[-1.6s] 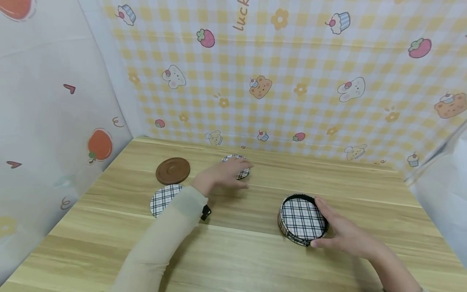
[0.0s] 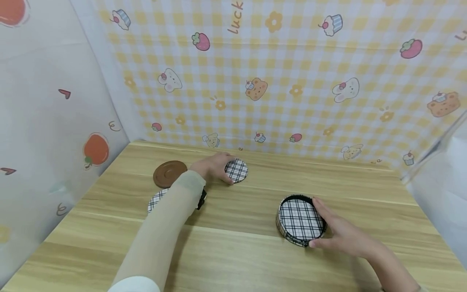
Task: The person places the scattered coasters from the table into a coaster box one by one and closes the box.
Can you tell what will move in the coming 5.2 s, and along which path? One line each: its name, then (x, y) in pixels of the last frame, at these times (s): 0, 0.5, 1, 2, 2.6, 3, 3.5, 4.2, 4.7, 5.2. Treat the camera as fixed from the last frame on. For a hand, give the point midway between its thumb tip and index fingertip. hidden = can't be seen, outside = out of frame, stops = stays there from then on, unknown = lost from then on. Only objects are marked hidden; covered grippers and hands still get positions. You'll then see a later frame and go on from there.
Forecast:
round plaid coaster: (234, 170) (234, 173) (236, 176) (254, 185) (271, 197) (281, 205) (295, 215) (302, 219) stops
left hand: (232, 171) (231, 173) (234, 177) (252, 187) (267, 198) (278, 208) (291, 218) (301, 223) stops

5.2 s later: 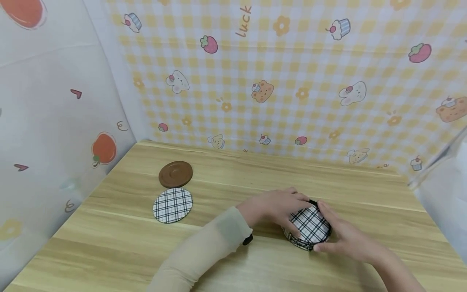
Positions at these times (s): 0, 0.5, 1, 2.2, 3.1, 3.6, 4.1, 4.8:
round plaid coaster: (173, 205) (173, 205) (173, 205) (173, 205) (176, 206) (180, 207) (189, 210) (208, 213)
left hand: (306, 222) (263, 200) (217, 190) (164, 208) (169, 208) (172, 211) (182, 212) (200, 215)

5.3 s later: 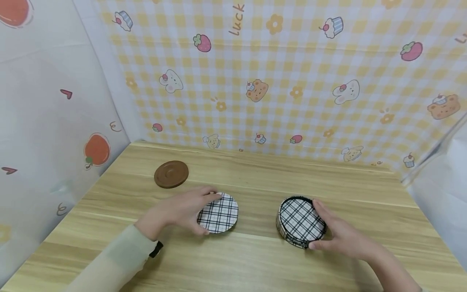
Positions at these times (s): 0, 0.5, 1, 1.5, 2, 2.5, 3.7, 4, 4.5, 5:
round plaid coaster: (217, 213) (239, 209) (265, 204) (283, 211) (298, 218) (303, 219) stops
left hand: (212, 215) (233, 212) (259, 207) (277, 212) (292, 219) (298, 220) (278, 215) (247, 206) (191, 181) (172, 174)

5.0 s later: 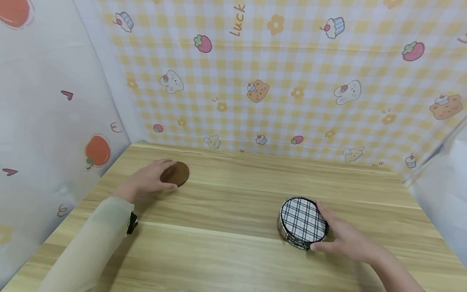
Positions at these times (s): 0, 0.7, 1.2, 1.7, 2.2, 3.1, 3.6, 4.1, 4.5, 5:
round brown wooden lid: (173, 174) (173, 175) (173, 176) (175, 181) (183, 185) (193, 190) (203, 192) (217, 197) (231, 200) (251, 202)
left hand: (173, 174) (173, 176) (173, 178) (175, 184) (181, 187) (192, 192) (202, 195) (217, 200) (231, 204) (251, 206)

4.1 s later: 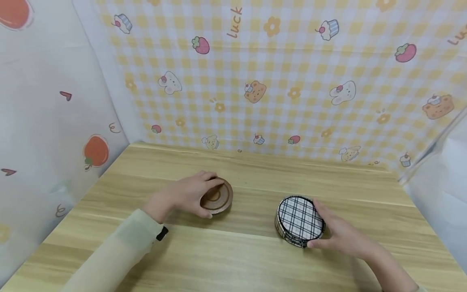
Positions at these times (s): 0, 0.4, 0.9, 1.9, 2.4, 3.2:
round brown wooden lid: (215, 195) (228, 199) (248, 201) (286, 211) (301, 221) (302, 219)
left hand: (216, 199) (229, 203) (249, 205) (286, 216) (300, 226) (303, 222)

